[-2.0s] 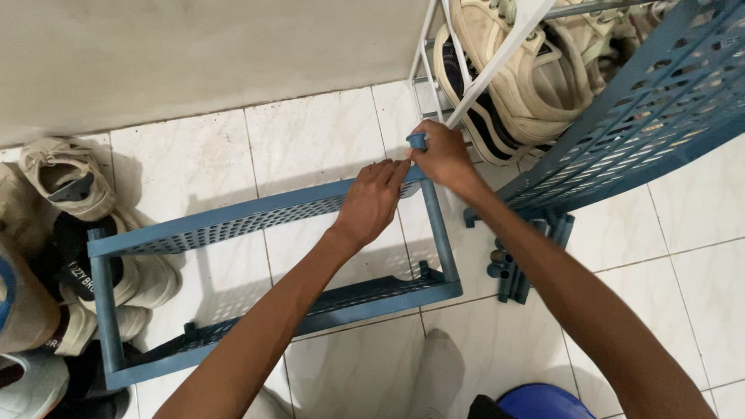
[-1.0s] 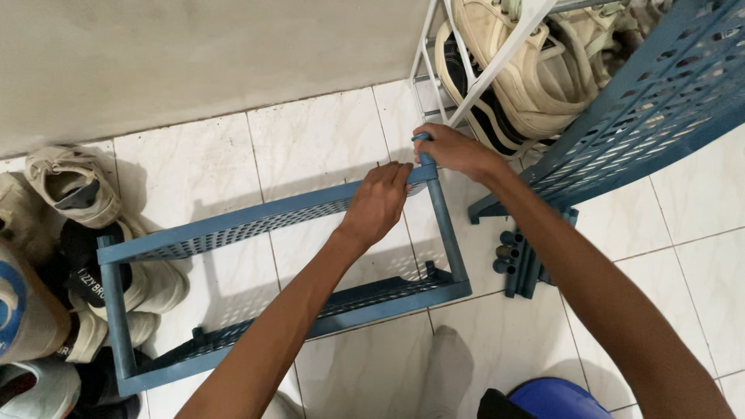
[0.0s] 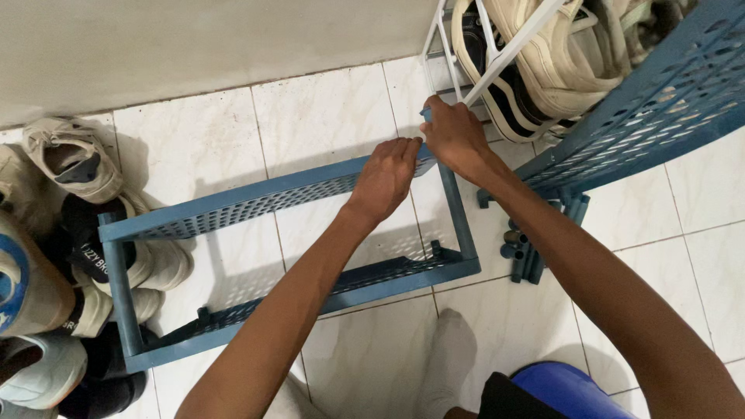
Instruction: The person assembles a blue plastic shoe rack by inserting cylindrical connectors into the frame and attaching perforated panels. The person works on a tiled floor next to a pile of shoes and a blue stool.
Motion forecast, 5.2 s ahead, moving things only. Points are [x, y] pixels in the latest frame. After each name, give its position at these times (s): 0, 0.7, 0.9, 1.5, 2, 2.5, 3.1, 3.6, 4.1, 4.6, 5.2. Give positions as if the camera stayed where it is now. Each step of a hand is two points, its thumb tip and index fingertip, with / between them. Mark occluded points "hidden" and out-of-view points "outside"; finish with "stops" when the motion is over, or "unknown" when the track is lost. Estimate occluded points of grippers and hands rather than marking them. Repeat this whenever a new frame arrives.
left hand: [411, 159]/[418, 139] [405, 165]/[417, 143] stops
right hand: [424, 129]/[431, 118] [420, 132]/[439, 123] [426, 132]/[428, 126] [421, 130]/[427, 131] [419, 130]/[431, 130] [426, 128]/[426, 133] [420, 130]/[421, 138] [421, 133]/[434, 135] [423, 134]/[422, 139] [421, 136]/[429, 136] [415, 128]/[429, 134]

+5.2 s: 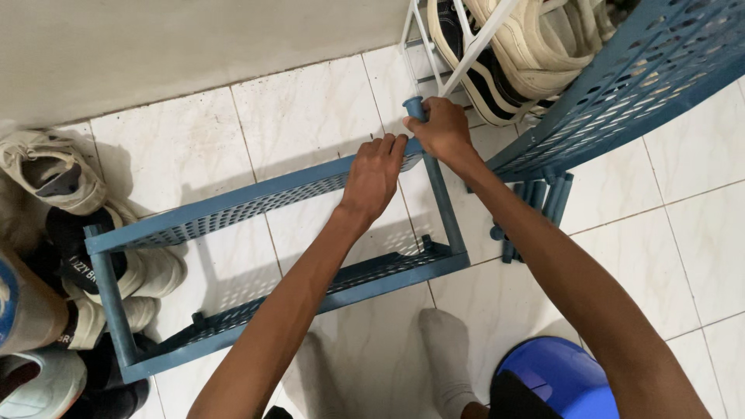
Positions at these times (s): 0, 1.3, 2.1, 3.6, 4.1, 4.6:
short blue plastic end cap: [416, 109] [437, 106] [547, 210] hidden [504, 209] [511, 209]
blue perforated shelf panel: [256, 203] [257, 200] [298, 209] stops
left hand: [394, 160]/[402, 140] [396, 157]/[404, 138] [526, 208]/[539, 199] [481, 203]/[484, 198] [469, 192]/[470, 188] [473, 182]/[472, 177]
right hand: [405, 120]/[419, 125] [427, 111]/[442, 96] [537, 220]/[551, 200] [478, 229]/[478, 210] [501, 213]/[507, 200] [499, 208]/[509, 196]

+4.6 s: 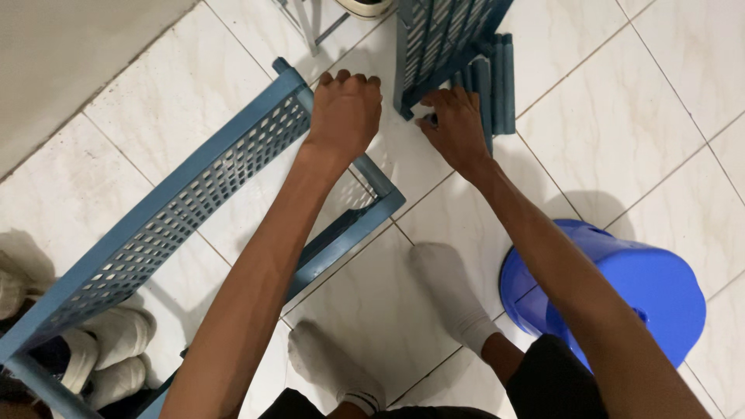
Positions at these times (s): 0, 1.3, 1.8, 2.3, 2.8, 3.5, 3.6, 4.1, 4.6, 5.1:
blue perforated shelf panel: [169, 214] [131, 229] [119, 222] [116, 222] [119, 220] [115, 218] [115, 216] [126, 216] [121, 219] [127, 225]
blue perforated shelf panel: [314, 258] [314, 258] [314, 258] [314, 258] [314, 258] [314, 258] [314, 258] [314, 258] [314, 258] [231, 300]
blue plastic connector tube: [355, 157] [340, 139] [338, 132] [329, 128] [328, 126] [327, 127] [327, 127] [335, 131] [329, 127] [317, 113]
left hand: [371, 105]/[369, 101] [268, 109]/[264, 55] [271, 107]/[260, 56] [267, 103]/[256, 54] [268, 106]/[257, 52] [271, 108]/[255, 52] [268, 103]/[258, 51] [264, 97]/[259, 49] [271, 112]/[245, 64] [350, 156]/[305, 118]
right hand: [420, 123]/[424, 106] [287, 93]/[298, 109] [285, 92]/[290, 102] [275, 80]/[284, 99] [278, 78]/[284, 99] [280, 74]/[283, 96] [276, 76]/[284, 92] [277, 81]/[289, 99] [283, 71]/[288, 87] [280, 100]/[297, 108]

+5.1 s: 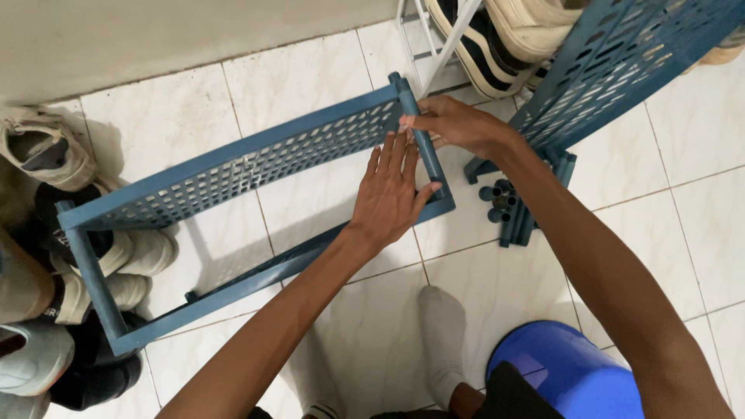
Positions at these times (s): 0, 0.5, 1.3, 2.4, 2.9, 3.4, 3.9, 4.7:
blue perforated shelf panel: [239, 170] [232, 160] stops
blue perforated shelf panel: [279, 270] [280, 251] [280, 246] [278, 246] [274, 244] [274, 251] [264, 242] [264, 242]
blue plastic connector tube: [424, 142] [414, 115] [408, 100] [401, 96] [395, 91] [385, 82] [410, 76] [582, 210]
left hand: [438, 185]/[411, 142] [435, 188]/[421, 149] [429, 179]/[428, 153] [426, 175]/[427, 152] [424, 176]/[425, 151] [425, 181]/[429, 159] [426, 156]/[428, 128] [549, 187]/[578, 180]
right hand: [402, 121]/[405, 132] [408, 111]/[404, 114] [410, 138]/[420, 136] [408, 137]/[422, 123] [401, 129]/[416, 119] [398, 117]/[403, 119] [428, 107]/[436, 102] [577, 230]/[595, 212]

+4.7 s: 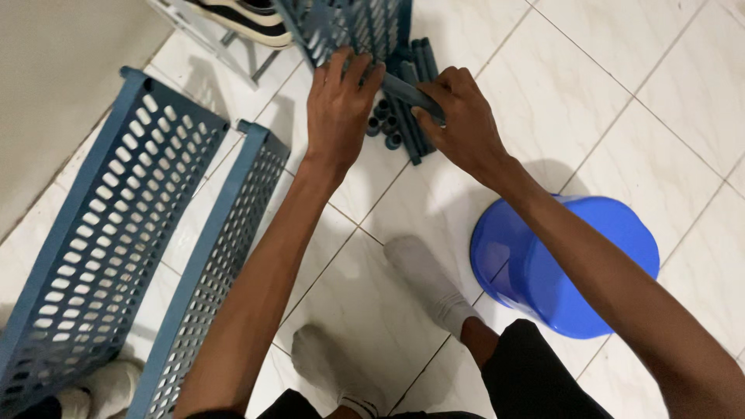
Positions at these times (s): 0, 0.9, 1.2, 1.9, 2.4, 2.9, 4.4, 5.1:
blue perforated shelf panel: [102, 239] [102, 239] [102, 239] [102, 239] [102, 239] [102, 239] [102, 239] [110, 217]
blue plastic connector tube: [405, 92] [421, 84] [419, 78] hidden hidden hidden hidden hidden
blue plastic connector tube: outside outside outside outside outside outside [59, 383] [64, 363]
left hand: [363, 89]/[378, 66] [401, 107]/[402, 84] [390, 122]/[395, 93] [318, 109]/[331, 80] [238, 134]/[231, 100] [171, 157]/[148, 124] outside [18, 386]/[20, 394]
right hand: [415, 113]/[420, 86] [419, 128]/[429, 120] [418, 125]/[429, 114] [328, 89]/[335, 75] [253, 104]/[254, 96] [170, 156]/[155, 145] outside outside

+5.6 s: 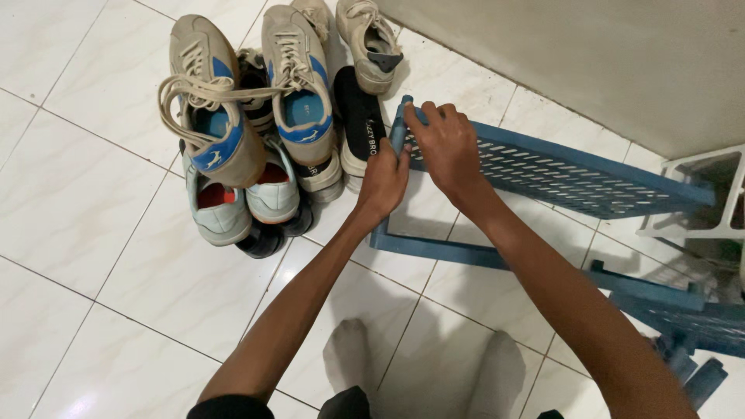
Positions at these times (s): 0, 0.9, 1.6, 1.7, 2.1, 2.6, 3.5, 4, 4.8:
blue perforated shelf panel: [549, 172] [555, 169] [566, 182] [567, 179] [572, 173] [579, 158] [562, 120] [616, 82] outside
blue plastic connector tube: [392, 157] [393, 163] [396, 151] [395, 141] [395, 144] [395, 142] [399, 144] stops
left hand: [408, 148]/[396, 156] [415, 161]/[401, 156] [428, 166]/[434, 126] [428, 167]/[434, 125] [432, 194]/[442, 164] [457, 172]/[444, 139] [540, 113]/[560, 75] [662, 130]/[634, 48] outside
right hand: [419, 140]/[410, 107] [457, 145]/[433, 106] [503, 157]/[491, 136] [509, 160]/[502, 138] [525, 160]/[514, 141] [548, 150]/[545, 131] [623, 190]/[643, 166] [672, 176]/[687, 171] outside

